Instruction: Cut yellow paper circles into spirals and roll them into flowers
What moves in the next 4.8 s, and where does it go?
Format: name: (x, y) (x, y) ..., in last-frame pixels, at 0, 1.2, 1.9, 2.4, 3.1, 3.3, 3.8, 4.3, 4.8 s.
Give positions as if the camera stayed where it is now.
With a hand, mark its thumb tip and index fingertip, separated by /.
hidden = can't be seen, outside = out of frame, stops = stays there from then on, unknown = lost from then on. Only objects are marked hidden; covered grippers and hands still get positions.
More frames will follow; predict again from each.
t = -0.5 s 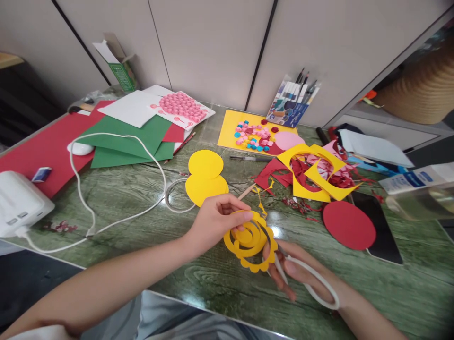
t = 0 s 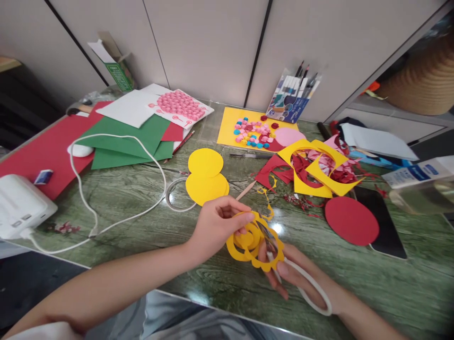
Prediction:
yellow paper spiral with scalloped edge: (254, 242) (253, 241) (252, 241) (252, 242) (252, 241) (250, 241) (247, 241) (235, 246) (236, 238)
right hand: (277, 265)/(266, 268) (275, 263)/(264, 266) (272, 262)/(266, 268) (272, 262)/(269, 273) (271, 264)/(271, 274) (272, 262)/(271, 273) (273, 263)/(277, 275) (273, 270)/(282, 280) (273, 266)/(282, 276)

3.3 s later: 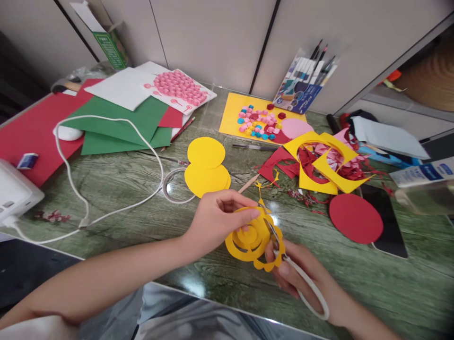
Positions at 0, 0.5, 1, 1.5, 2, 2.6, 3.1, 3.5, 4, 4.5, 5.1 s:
yellow paper spiral with scalloped edge: (254, 239) (250, 238) (237, 243) (238, 234) (239, 241) (229, 248) (221, 256) (218, 260) (222, 251) (255, 235) (257, 237)
white-handled scissors: (288, 261) (291, 261) (290, 263) (292, 258) (293, 262) (292, 269) (290, 278) (289, 282) (290, 277) (297, 263) (288, 258)
left hand: (262, 213)/(256, 209) (260, 213)/(257, 208) (255, 219)/(255, 215) (253, 209)/(252, 203) (256, 215)/(254, 211) (250, 222)/(252, 220) (245, 235)/(249, 236) (244, 241)/(247, 242) (246, 235)/(250, 235) (260, 210)/(257, 206) (263, 211)/(255, 209)
right hand: (276, 261)/(273, 270) (277, 263)/(279, 273) (277, 270)/(284, 279) (275, 264)/(284, 273) (275, 266)/(277, 271) (272, 275)/(285, 283) (271, 292)/(289, 296) (272, 297)/(287, 302) (273, 292)/(285, 296) (293, 265)/(273, 273) (276, 257)/(270, 266)

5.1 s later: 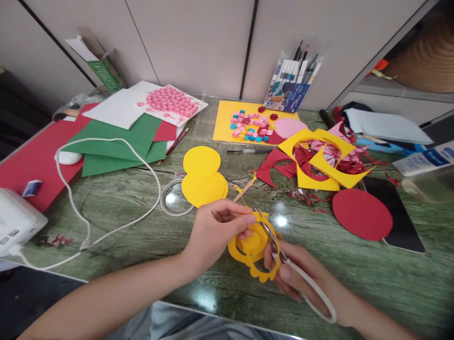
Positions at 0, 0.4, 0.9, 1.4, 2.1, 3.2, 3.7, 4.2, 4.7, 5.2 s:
yellow paper spiral with scalloped edge: (255, 246) (255, 246) (247, 241) (233, 252) (224, 257) (224, 258) (220, 266) (234, 243) (255, 243) (258, 245)
white-handled scissors: (290, 265) (290, 265) (293, 264) (291, 269) (294, 273) (297, 281) (298, 288) (300, 270) (297, 269) (293, 265)
left hand: (259, 218)/(252, 216) (258, 218)/(251, 214) (257, 216)/(252, 211) (249, 225)/(251, 222) (245, 235)/(250, 229) (244, 240)/(249, 238) (242, 250)/(248, 248) (250, 222)/(252, 215) (256, 218)/(251, 208) (259, 220)/(252, 215)
right hand: (277, 266)/(273, 275) (274, 265)/(276, 276) (275, 264)/(280, 275) (275, 275)/(288, 286) (277, 287)/(295, 293) (279, 295)/(303, 302) (280, 307)/(301, 308) (291, 279)/(287, 285) (292, 274)/(275, 280) (284, 266)/(272, 275)

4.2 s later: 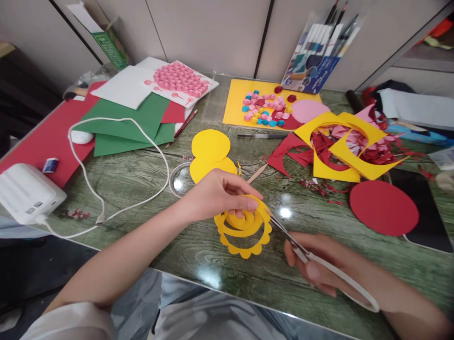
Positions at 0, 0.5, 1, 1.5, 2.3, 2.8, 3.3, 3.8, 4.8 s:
yellow paper spiral with scalloped edge: (243, 227) (266, 228) (268, 230) (267, 230) (259, 226) (246, 228) (242, 235) (233, 242) (227, 252)
white-handled scissors: (312, 258) (309, 257) (306, 252) (306, 250) (310, 251) (311, 255) (311, 260) (312, 272) (307, 279)
left hand: (261, 207)/(263, 200) (268, 202)/(263, 193) (271, 206)/(263, 201) (270, 204)/(263, 196) (267, 201)/(262, 193) (263, 205)/(263, 196) (260, 215)/(263, 209) (258, 230)/(261, 225) (251, 244)/(259, 244)
right hand: (303, 265)/(296, 270) (305, 261)/(284, 264) (296, 253)/(280, 260) (294, 251)/(287, 259) (296, 254)/(297, 262) (293, 261)/(305, 269) (292, 268)/(304, 275) (290, 288)/(311, 290) (290, 297)/(305, 296)

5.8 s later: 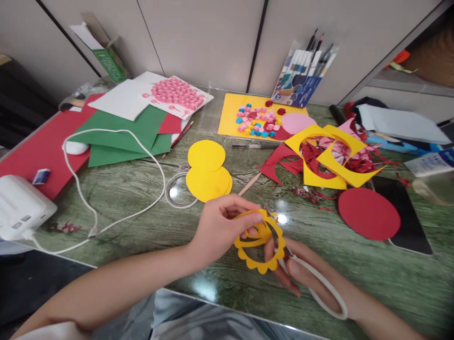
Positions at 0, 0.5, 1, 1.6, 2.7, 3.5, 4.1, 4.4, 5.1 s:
yellow paper spiral with scalloped edge: (260, 241) (259, 240) (265, 236) (263, 233) (243, 234) (235, 247) (226, 262) (223, 267) (250, 241)
white-handled scissors: (295, 263) (294, 262) (296, 259) (303, 258) (305, 262) (303, 274) (303, 289) (302, 294) (305, 269)
left hand: (266, 217)/(258, 213) (264, 215)/(254, 212) (264, 217)/(261, 207) (260, 211)/(257, 206) (255, 213)/(254, 208) (251, 230)/(256, 225) (246, 250)/(256, 250) (245, 257)/(253, 257) (262, 224)/(262, 215)
right hand: (288, 263)/(270, 266) (281, 262)/(269, 267) (280, 258)/(275, 265) (286, 258)/(288, 269) (286, 268)/(302, 277) (283, 279)/(305, 290) (286, 313)/(304, 311) (290, 316)/(299, 314) (304, 274)/(293, 284)

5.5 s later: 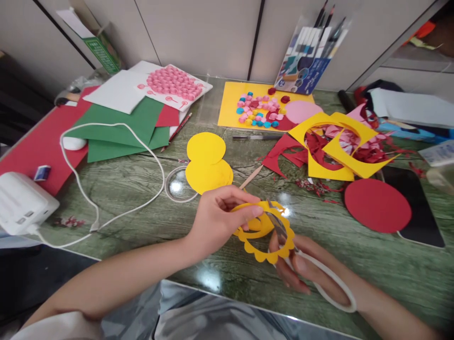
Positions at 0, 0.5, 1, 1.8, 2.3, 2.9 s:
yellow paper spiral with scalloped edge: (264, 230) (264, 229) (261, 225) (247, 229) (244, 237) (233, 249)
white-handled scissors: (302, 258) (299, 254) (303, 253) (303, 257) (301, 262) (302, 273)
left hand: (265, 212)/(258, 206) (265, 210)/(258, 205) (261, 205)/(254, 198) (258, 208)/(254, 203) (257, 216)/(254, 211) (250, 228)/(252, 227)
right hand: (296, 261)/(279, 265) (287, 255)/(278, 260) (292, 254)/(291, 264) (290, 262)/(292, 271) (288, 271)/(298, 278) (284, 290)/(305, 289)

